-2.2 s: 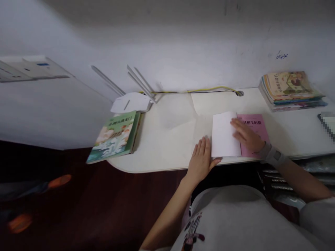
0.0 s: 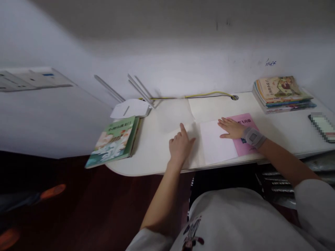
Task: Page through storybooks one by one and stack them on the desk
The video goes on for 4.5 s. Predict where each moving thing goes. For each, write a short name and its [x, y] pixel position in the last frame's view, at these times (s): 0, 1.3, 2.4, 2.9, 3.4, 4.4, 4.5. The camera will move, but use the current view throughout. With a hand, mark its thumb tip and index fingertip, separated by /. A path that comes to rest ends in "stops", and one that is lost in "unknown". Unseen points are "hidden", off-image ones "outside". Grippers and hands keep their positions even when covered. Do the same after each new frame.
pink storybook: [232, 139] [231, 129] [229, 131] stops
clear plastic book cover: [199, 145] [231, 128] [229, 130] stops
left hand: [196, 139]/[186, 125] [213, 122]/[207, 118] [214, 126]/[206, 117] [228, 132]/[222, 121] [211, 120]/[209, 121] [233, 125]/[224, 117] [233, 127]/[224, 119]
right hand: [219, 137]/[217, 124] [248, 120]/[245, 124] [249, 123]/[248, 121] [230, 133]/[230, 123] unknown

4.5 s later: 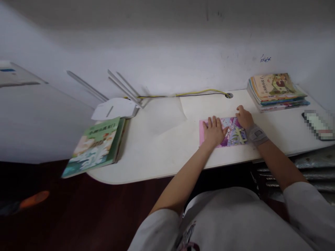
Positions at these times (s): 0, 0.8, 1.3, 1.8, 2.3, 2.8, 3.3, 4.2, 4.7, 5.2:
pink storybook: [223, 132] [221, 133] [223, 133] [222, 132] [222, 133] [223, 133] [222, 133] [223, 134] [222, 134] [225, 107]
clear plastic book cover: [223, 132] [221, 132] [222, 131] [222, 131] [222, 132] [223, 133] [222, 132] [223, 133] [222, 133] [225, 106]
left hand: [228, 127]/[219, 118] [208, 127]/[200, 119] [201, 122]/[199, 117] [206, 122]/[204, 119] [204, 118]/[200, 125] [226, 125]/[222, 117] [224, 128]/[222, 119] [212, 116]/[208, 121] [200, 122]/[196, 118] [204, 114]/[201, 105]
right hand: [239, 113]/[237, 110] [229, 128]/[229, 119] [229, 124]/[228, 117] [233, 119]/[229, 115] [236, 114]/[237, 118] [234, 116]/[236, 120] [221, 131]/[220, 120] [228, 129]/[228, 119] [228, 130]/[228, 120] [243, 119]/[242, 114]

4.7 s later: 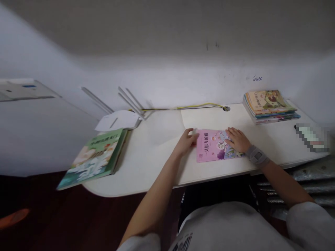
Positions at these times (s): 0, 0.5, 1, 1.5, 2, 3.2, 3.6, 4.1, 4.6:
pink storybook: [220, 145] [221, 120] [264, 95] [264, 97] stops
clear plastic book cover: [220, 144] [221, 120] [265, 94] [264, 97] stops
clear plastic book cover: [165, 128] [165, 128] [165, 128] [165, 128] [170, 124] [219, 144] [214, 147] [219, 147] [218, 147]
left hand: [199, 134]/[195, 130] [202, 127]/[200, 118] [250, 98]/[248, 91] [252, 101]/[250, 96] [196, 111]/[189, 105] [241, 170]/[248, 155] [209, 137]/[204, 127] [221, 157]/[212, 144] [130, 143]/[110, 140]
right hand: [226, 141]/[225, 131] [240, 130]/[238, 125] [239, 131]/[238, 126] [239, 130]/[238, 125] [241, 131]/[239, 127] [249, 123]/[246, 120] [215, 146]/[217, 136] [234, 156]/[228, 146] [236, 155]/[231, 145]

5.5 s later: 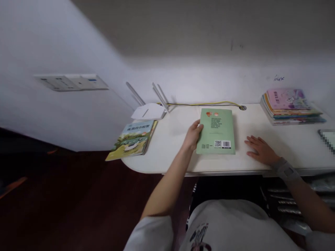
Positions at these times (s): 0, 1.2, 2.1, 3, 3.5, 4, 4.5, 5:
green storybook: [216, 131] [221, 137] [229, 138] [225, 138] [222, 142] stops
clear plastic book cover: [230, 142] [230, 142] [230, 141] [226, 141] [226, 143] stops
left hand: [204, 125]/[205, 120] [219, 126]/[217, 114] [244, 142]/[247, 134] [245, 143]/[246, 133] [248, 146]/[246, 138] [247, 143]/[244, 134] [241, 134]/[242, 129] [243, 137]/[242, 128]
right hand: [248, 152]/[244, 142] [249, 150]/[246, 139] [249, 149]/[247, 140] [249, 148]/[248, 140] [250, 147]/[249, 138] [249, 148]/[246, 139] [245, 134]/[244, 135] [247, 123]/[245, 119]

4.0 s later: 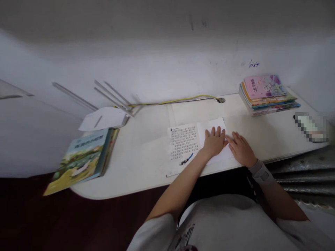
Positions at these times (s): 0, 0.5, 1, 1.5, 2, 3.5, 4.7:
green storybook: [199, 146] [200, 146] [200, 147] [204, 144] [206, 143] [208, 142] [211, 141]
left hand: [228, 141]/[224, 131] [221, 132]/[222, 126] [223, 135]/[221, 125] [229, 135]/[225, 123] [200, 133]/[192, 122] [187, 125]/[184, 121] [194, 144]/[184, 130]
right hand: [230, 146]/[226, 137] [224, 132]/[224, 132] [226, 119]/[223, 115] [226, 132]/[228, 121] [225, 134]/[226, 123] [215, 158]/[212, 133] [217, 155]/[216, 132]

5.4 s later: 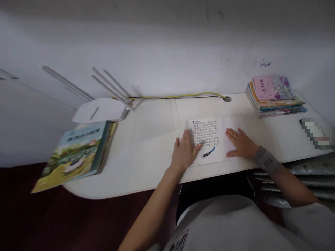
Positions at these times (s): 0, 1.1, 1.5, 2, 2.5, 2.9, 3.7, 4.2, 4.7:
green storybook: [220, 141] [219, 141] [241, 138] [239, 138] [237, 141] [234, 140] [230, 139] stops
clear plastic book cover: [216, 141] [218, 142] [203, 143] [203, 143] [203, 143] [199, 142] [195, 142] stops
left hand: [200, 144]/[189, 130] [192, 126]/[189, 119] [240, 140]/[231, 125] [234, 151]/[226, 136] [233, 152]/[228, 136] [210, 150]/[201, 131] [209, 148]/[200, 132] stops
right hand: [225, 156]/[225, 133] [226, 154]/[222, 138] [260, 127]/[246, 123] [255, 141]/[253, 130] [239, 135]/[233, 121] [215, 142]/[210, 133] [209, 132]/[211, 117] [211, 134]/[215, 124] [210, 135]/[214, 124]

